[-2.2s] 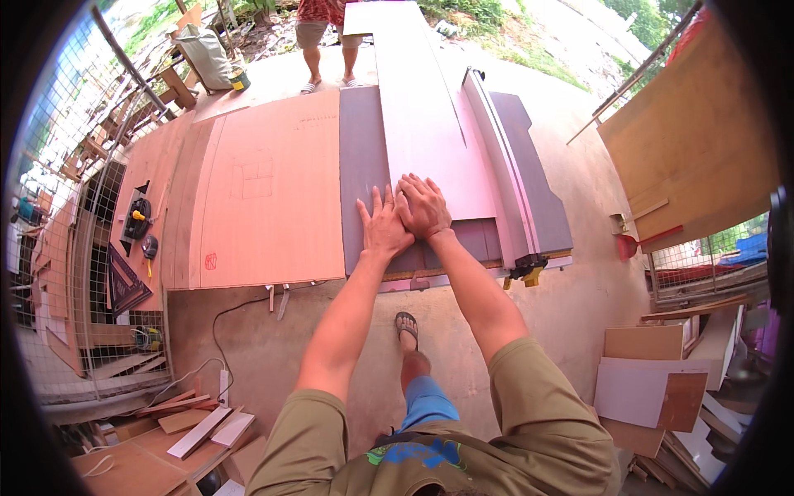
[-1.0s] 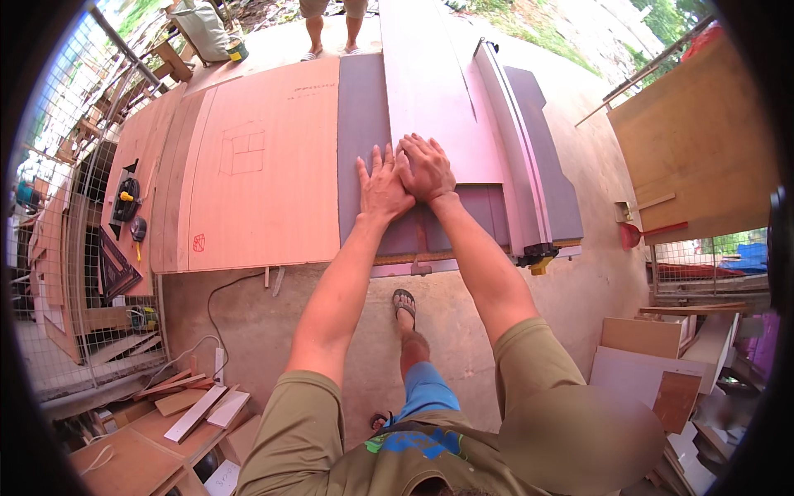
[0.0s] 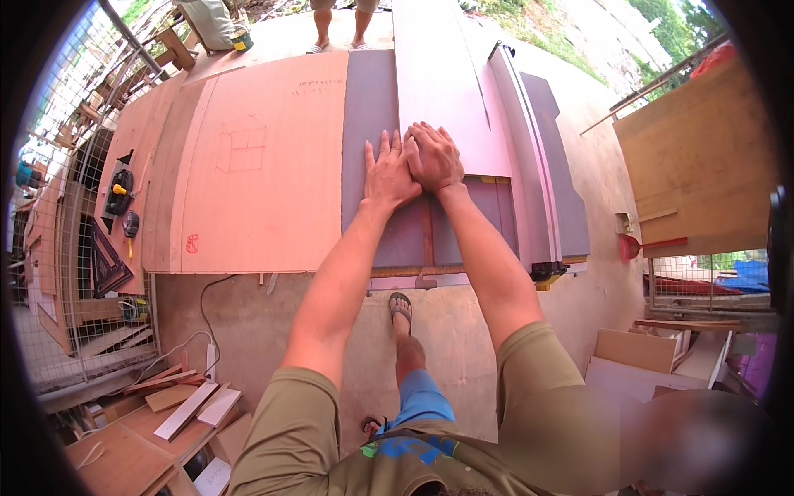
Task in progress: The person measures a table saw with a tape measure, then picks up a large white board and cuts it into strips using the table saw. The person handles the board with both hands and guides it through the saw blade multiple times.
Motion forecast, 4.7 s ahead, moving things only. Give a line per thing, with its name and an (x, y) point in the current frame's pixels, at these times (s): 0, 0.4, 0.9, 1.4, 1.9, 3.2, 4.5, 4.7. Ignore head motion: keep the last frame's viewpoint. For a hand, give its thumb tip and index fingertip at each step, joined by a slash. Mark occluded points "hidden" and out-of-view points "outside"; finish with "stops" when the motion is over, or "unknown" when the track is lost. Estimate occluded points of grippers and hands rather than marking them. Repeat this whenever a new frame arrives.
large white L-shaped board: (447, 82) (445, 83) (444, 85) (443, 84) (442, 82) (440, 81) (430, 65) (430, 63)
right hand: (411, 142)/(412, 129) (410, 135)/(411, 122) (410, 128)/(410, 116) (409, 124)/(410, 113) (409, 117)/(409, 108) (409, 111)/(409, 102) (408, 92)/(407, 85) (406, 90)/(407, 83)

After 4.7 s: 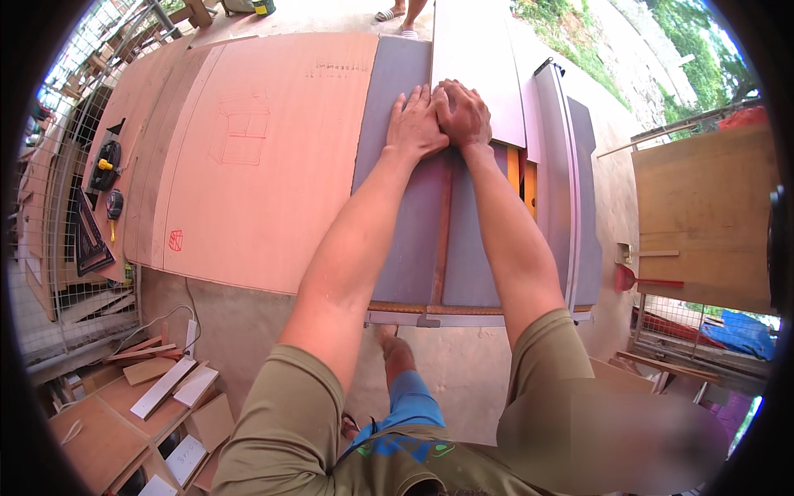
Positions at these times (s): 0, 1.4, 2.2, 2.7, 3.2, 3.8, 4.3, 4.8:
large white L-shaped board: (473, 67) (471, 23) outside (432, 21) (428, 82) (396, 289) (398, 376) (407, 403)
left hand: (441, 129)/(437, 89) (412, 101)/(396, 69) (409, 95)/(386, 71) (363, 154)/(342, 122) (342, 266)/(319, 237) (330, 429)/(311, 408) (352, 458)/(344, 435) (340, 473)/(341, 456)
right hand: (440, 93)/(442, 85) (422, 90)/(424, 86) (455, 94)/(495, 98) (409, 156)/(457, 151) (384, 302)/(438, 277) (408, 443)/(434, 429) (416, 468)/(410, 463) outside

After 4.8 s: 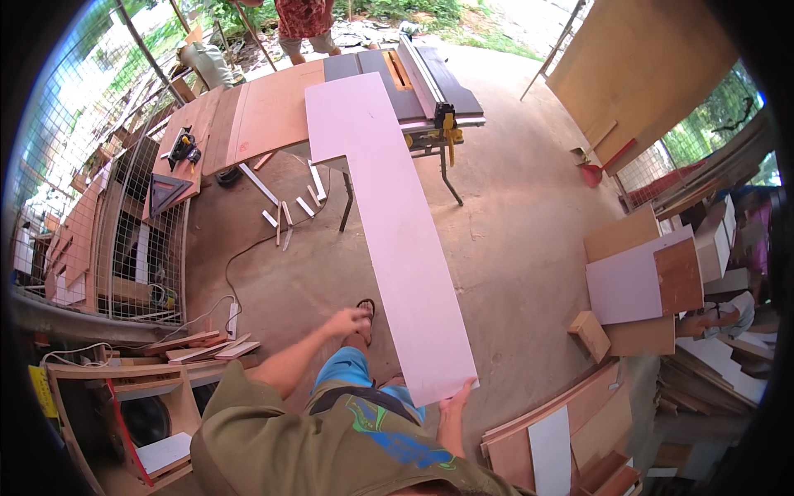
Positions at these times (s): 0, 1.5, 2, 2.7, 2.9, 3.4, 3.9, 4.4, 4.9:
large white L-shaped board: (397, 223) (426, 208) (425, 205) (426, 201) (425, 200) (424, 194) (421, 187) (419, 178) (419, 172)
left hand: (366, 323)/(365, 310) (366, 175)/(345, 147) (366, 172)/(348, 146) (367, 165)/(349, 139) (366, 163)/(348, 137) (366, 158)/(348, 133) (364, 151)/(346, 128) (362, 144)/(346, 121) (359, 136)/(344, 115)
right hand: (478, 376)/(463, 366) (518, 414)/(501, 407) unknown

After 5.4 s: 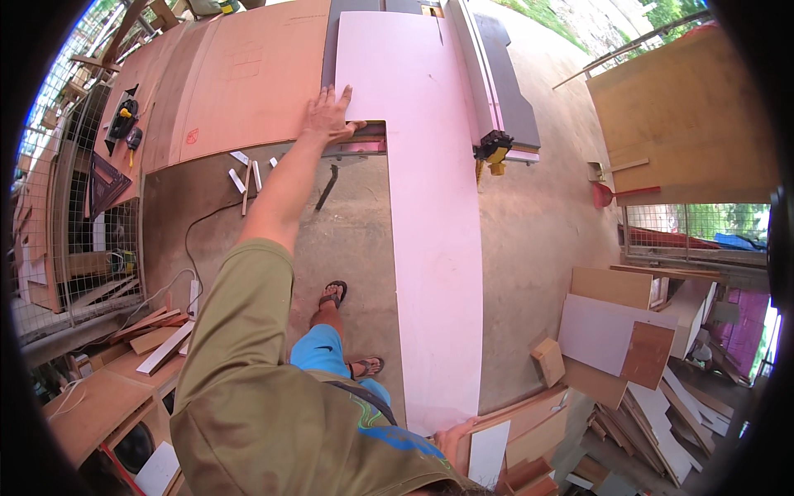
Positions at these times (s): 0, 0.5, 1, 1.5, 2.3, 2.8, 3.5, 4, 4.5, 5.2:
large white L-shaped board: (434, 198) (436, 167) (435, 166) (433, 163) (432, 143) (430, 136) (427, 127) (427, 119) (425, 110) (424, 96)
left hand: (363, 123)/(347, 84) (369, 112)/(351, 78) (365, 104)/(351, 71) (363, 97)/(350, 68) (365, 86)/(351, 60) (364, 78)/(350, 56) (362, 65)/(349, 43) (362, 58)/(349, 36) (362, 50)/(350, 29) (362, 34)/(350, 15)

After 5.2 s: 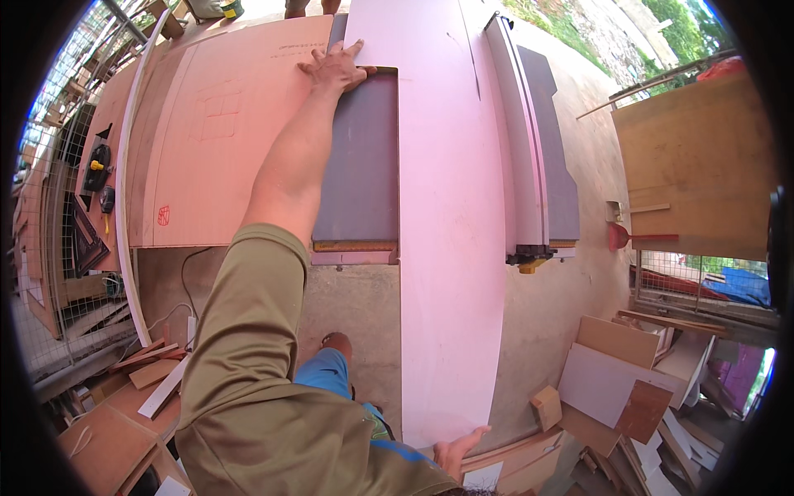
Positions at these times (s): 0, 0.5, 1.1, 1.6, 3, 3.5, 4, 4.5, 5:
large white L-shaped board: (452, 171) (449, 156) (449, 141) (449, 134) (447, 93) (445, 101) (440, 68) (442, 86) (446, 73)
left hand: (374, 70)/(359, 41) (372, 60)/(360, 31) (377, 44)/(363, 17) (375, 40)/(363, 17) (376, 19)/outside (378, 14)/outside (376, 6)/outside (388, 186)/(374, 138) (415, 304)/(413, 249)
right hand: (488, 427)/(469, 408) (493, 417)/(474, 397) (495, 402)/(477, 381) (496, 395)/(480, 374) (501, 363)/(483, 340) unknown

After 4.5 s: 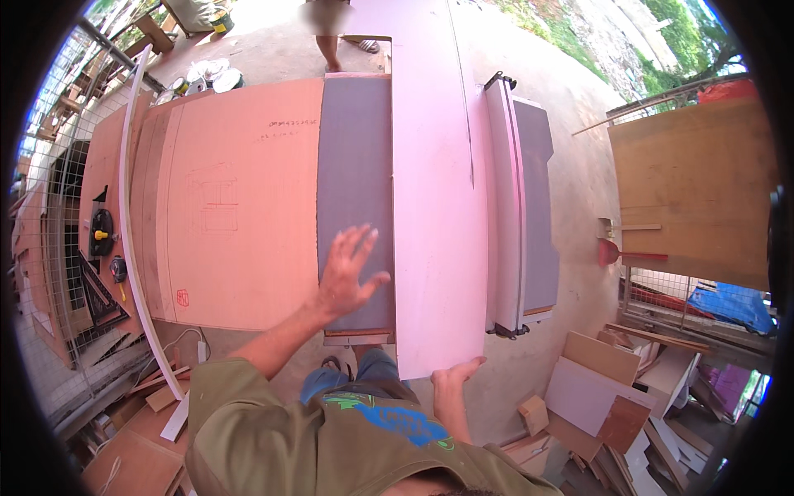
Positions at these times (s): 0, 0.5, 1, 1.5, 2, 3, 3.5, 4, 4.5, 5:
large white L-shaped board: (438, 143) (442, 156) (442, 155) (447, 192) (446, 197) (441, 175) (442, 161) (441, 148) (437, 135) (435, 136)
left hand: (385, 278)/(371, 233) (409, 368)/(407, 328) (396, 329)/(404, 302) (394, 323)/(401, 297) (399, 324)/(397, 299) (396, 301)/(397, 267) (396, 280)/(397, 243) (398, 261)/(395, 223) (399, 243)/(396, 204) (398, 232)/(397, 191)
right hand: (484, 355)/(468, 331) (482, 330)/(471, 305) (488, 313)/(459, 312) (420, 338)/(439, 321) (395, 309)/(403, 289) (399, 275)/(405, 255) (401, 249)/(405, 232) (401, 228)/(405, 211) (401, 208)/(406, 193) (401, 193)/(405, 179)

